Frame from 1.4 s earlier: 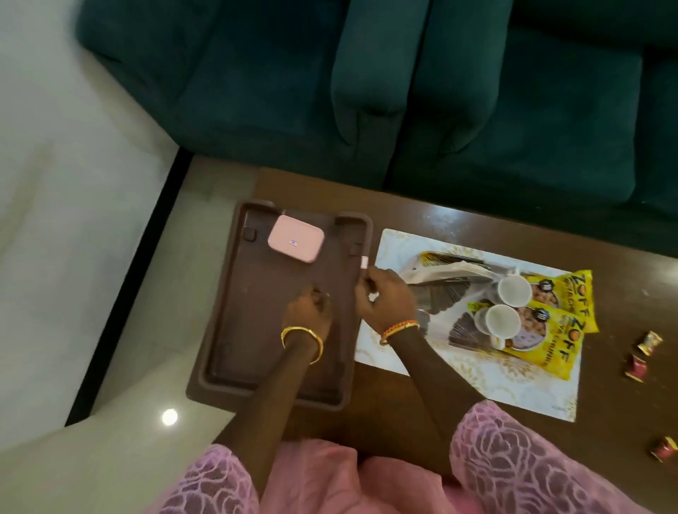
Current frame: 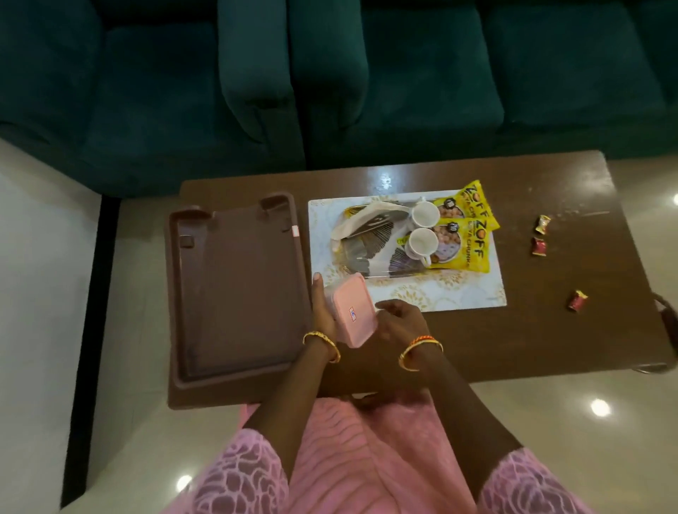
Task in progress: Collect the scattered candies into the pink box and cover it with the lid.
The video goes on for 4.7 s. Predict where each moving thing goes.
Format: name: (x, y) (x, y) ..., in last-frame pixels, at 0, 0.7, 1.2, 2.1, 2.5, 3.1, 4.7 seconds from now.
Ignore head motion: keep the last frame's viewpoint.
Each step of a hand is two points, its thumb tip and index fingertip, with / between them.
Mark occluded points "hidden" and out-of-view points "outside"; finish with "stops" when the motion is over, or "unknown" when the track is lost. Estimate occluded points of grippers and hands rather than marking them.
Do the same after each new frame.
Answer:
clear plastic box: (345, 312) (490, 350) (486, 313) (503, 306) (505, 297) (504, 289) (499, 299)
pink lid: (355, 311) (546, 359) (590, 322) (602, 287) (612, 277) stops
red wrapped candy with yellow ends: (577, 301) (577, 301) (577, 301) (577, 301) (575, 299) (529, 277) (495, 313)
yellow and red wrapped candy: (542, 224) (542, 224) (542, 224) (542, 224) (542, 224) (542, 224) (489, 288)
left hand: (323, 277)/(362, 289) (479, 309)/(502, 339) (481, 275)/(494, 302) (493, 270)/(509, 296) (488, 267)/(513, 288) (493, 259)/(518, 279) (494, 265)/(490, 285)
right hand: (387, 317)/(380, 310) (525, 332)/(518, 323) (552, 309)/(549, 301) (554, 335)/(548, 329) (569, 294)/(584, 299) (539, 278)/(531, 283) (532, 248)/(541, 244)

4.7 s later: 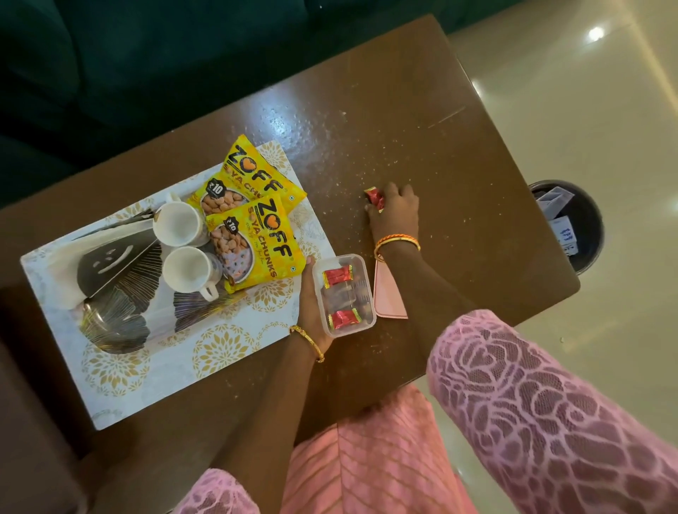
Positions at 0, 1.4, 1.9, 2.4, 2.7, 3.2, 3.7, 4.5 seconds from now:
clear plastic box: (344, 295) (345, 294) (350, 306) (364, 300) (353, 307) (318, 333) (189, 356) (137, 311)
pink lid: (389, 291) (431, 282) (367, 310) (359, 303) (341, 312) (293, 345) (108, 398) (48, 343)
red wrapped candy: (375, 198) (356, 294) hidden hidden hidden hidden hidden hidden
left hand: (312, 257)/(337, 273) (314, 263)/(349, 267) (330, 269)/(364, 276) (350, 266)/(376, 283) (327, 277)/(360, 284) (271, 314)/(310, 311) (159, 357)/(163, 352) (90, 318)/(98, 318)
right hand: (370, 203)/(384, 191) (427, 267)/(432, 261) (373, 296)/(370, 290) (359, 293)/(380, 256) (341, 303)/(356, 264) (332, 337)/(329, 322) (203, 340)/(210, 314) (152, 267)/(155, 264)

